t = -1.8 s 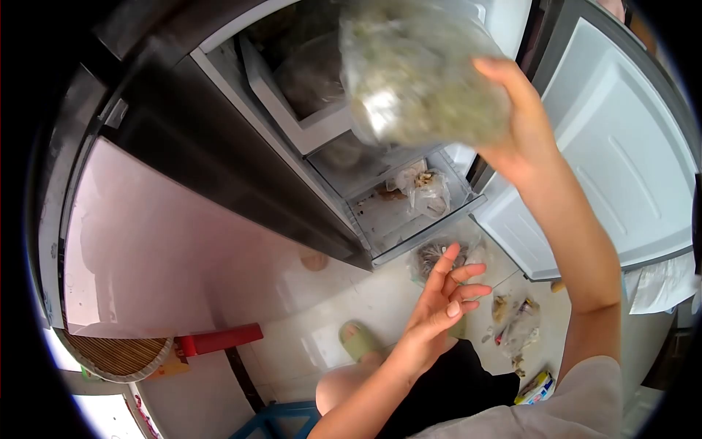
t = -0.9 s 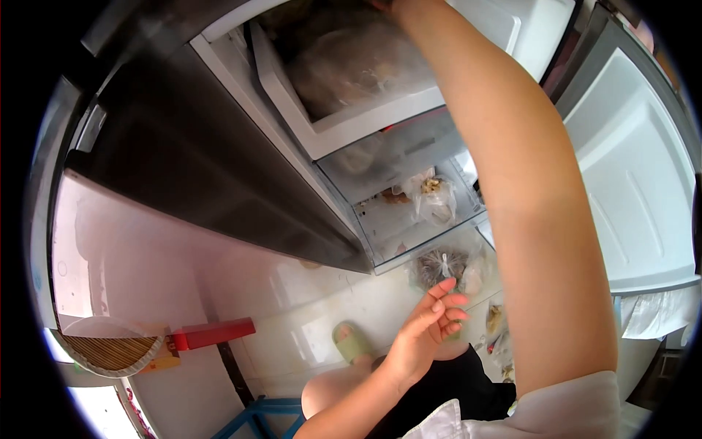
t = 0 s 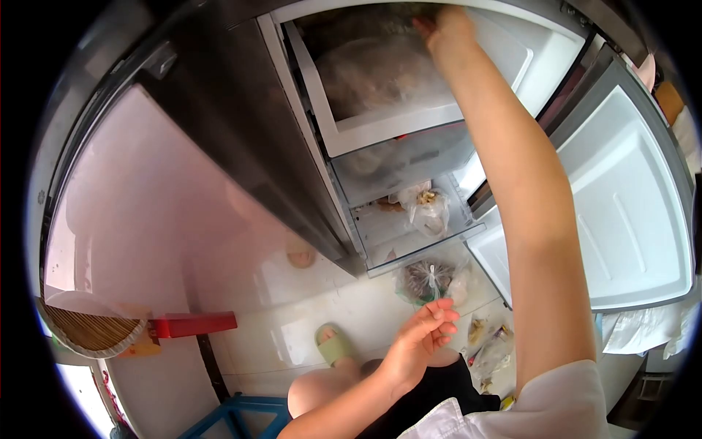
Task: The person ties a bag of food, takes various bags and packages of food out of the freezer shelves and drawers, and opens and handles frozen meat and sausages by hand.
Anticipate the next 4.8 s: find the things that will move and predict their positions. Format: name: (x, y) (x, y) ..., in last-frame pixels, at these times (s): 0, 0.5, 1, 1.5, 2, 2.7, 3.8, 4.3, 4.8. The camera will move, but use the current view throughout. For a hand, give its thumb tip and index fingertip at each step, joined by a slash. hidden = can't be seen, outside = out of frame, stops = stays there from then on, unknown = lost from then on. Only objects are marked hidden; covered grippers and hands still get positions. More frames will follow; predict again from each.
clear bag of frozen green vegetables: (408, 16) (407, 20) (411, 8) (416, 14) (407, 10) (423, 31) (423, 31) (435, 7) (437, 21)
left hand: (438, 313)/(449, 303) (440, 306)/(450, 298) (444, 317)/(454, 308) (447, 311)/(455, 301) (455, 313)/(460, 302) (447, 312)/(455, 301) (464, 310)/(466, 300) (445, 304)/(453, 294) (443, 301)/(452, 292)
right hand: outside outside outside (424, 8)/outside (425, 32)/(454, 1) (462, 106)/(462, 75) (475, 206)/(475, 187) outside outside

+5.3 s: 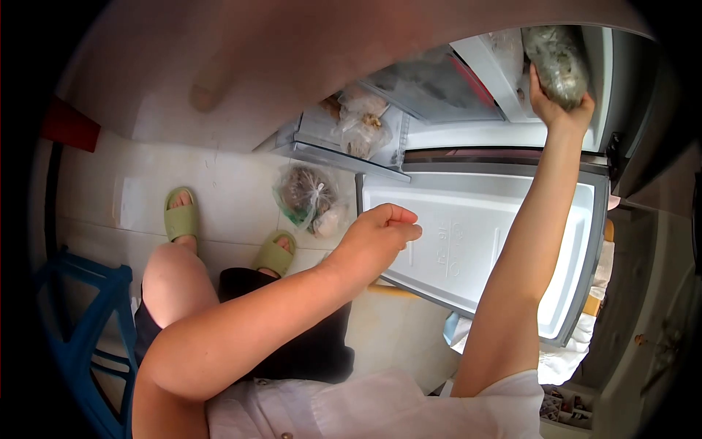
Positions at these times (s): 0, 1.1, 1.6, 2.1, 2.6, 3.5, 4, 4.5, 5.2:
clear bag of frozen green vegetables: (556, 66) (463, 210) (469, 201) (561, 109) (558, 61) hidden hidden hidden hidden
left hand: (420, 230)/(417, 224) (427, 177)/(443, 194) (466, 244)/(442, 201) (483, 258)/(471, 184) (475, 260)/(469, 209) (451, 233)/(447, 229) (446, 225)/(442, 224) (438, 222)/(438, 223) (440, 212)/(437, 221)
right hand: (580, 86)/(563, 63) (416, 267)/(480, 254) (483, 264)/(447, 226) (582, 159)/(563, 133) (578, 47)/(567, 32) (536, 12)/(545, 36) (527, 33)/(538, 44) (539, 48)/(544, 56) (540, 34)/(539, 34)

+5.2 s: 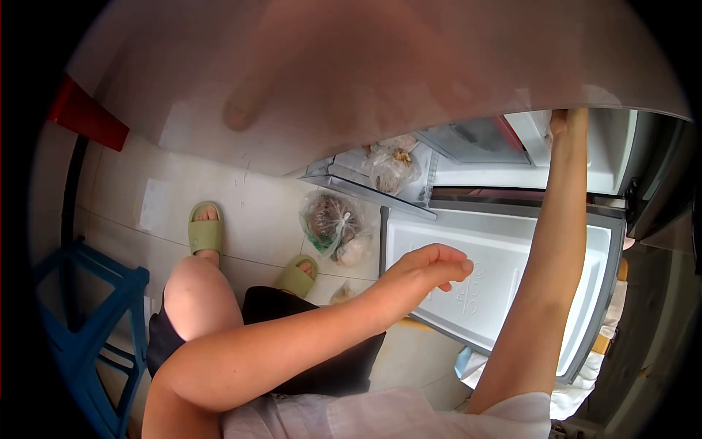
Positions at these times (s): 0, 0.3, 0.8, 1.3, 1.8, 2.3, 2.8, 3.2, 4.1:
clear bag of frozen green vegetables: hidden hidden (578, 82) (578, 82) (578, 82) (571, 76) (564, 70) (569, 75) (573, 80)
left hand: (470, 263)/(464, 267) (465, 263)/(463, 261) (463, 267)/(465, 261) (461, 260)/(461, 259) (461, 260)/(459, 258) (454, 258)/(455, 256) (441, 255)/(447, 262) (426, 254)/(428, 263) (424, 254)/(427, 262)
right hand: (568, 78)/(567, 77) (572, 95)/(584, 87) (566, 127)/(576, 118) (569, 132)/(575, 122) (572, 130)/(581, 121) (572, 103)/(571, 100) (581, 80)/(574, 68) (593, 91)/(584, 75) (609, 100)/(592, 78)

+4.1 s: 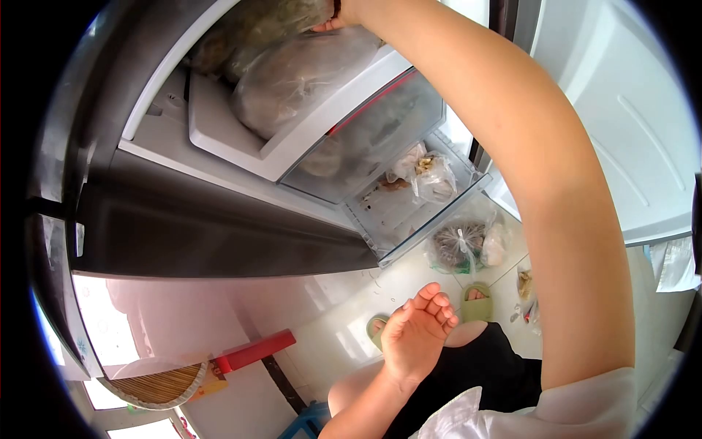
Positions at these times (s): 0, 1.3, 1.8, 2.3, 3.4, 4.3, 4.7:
clear bag of frozen green vegetables: (280, 19) (275, 34) (359, 51) (451, 288) (419, 292) (294, 2) outside
left hand: (405, 303)/(437, 290) (408, 299)/(438, 286) (400, 297)/(433, 275) (407, 288)/(419, 261) (401, 309)/(403, 258) (374, 306)/(406, 247) (397, 306)/(426, 257)
right hand: outside outside (404, 9)/(375, 19) (526, 281)/(462, 288) (501, 302)/(485, 264) outside outside

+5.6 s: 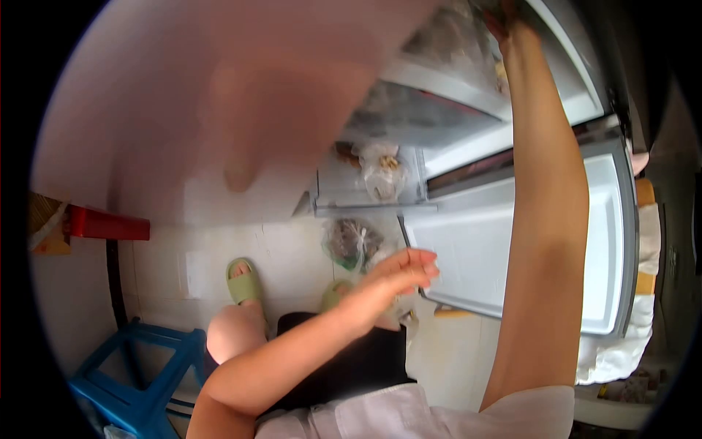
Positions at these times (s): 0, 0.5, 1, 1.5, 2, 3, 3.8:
clear plastic bag of frozen bony meat: (385, 176) (385, 176) (381, 175) (371, 174) (365, 176) (452, 314) (461, 308)

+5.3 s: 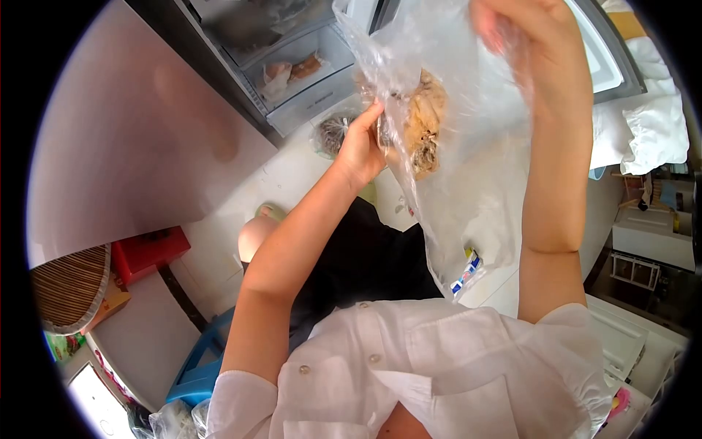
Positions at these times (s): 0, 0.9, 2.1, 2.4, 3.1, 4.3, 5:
clear plastic bag of frozen bony meat: (422, 126) (444, 152) (423, 159) (424, 160) (426, 156) (431, 160) (468, 196)
left hand: (378, 100)/(397, 98) (382, 108)/(381, 112) (366, 82)/(374, 76) (358, 84)/(365, 70) (346, 79)/(355, 63) (380, 114)/(390, 61) (498, 187)/(496, 169)
right hand: outside (483, 145)/(453, 134) (453, 155)/(435, 149) (455, 156)/(438, 150) (456, 154)/(440, 147) (467, 148)/(448, 142) (489, 182)/(464, 174)

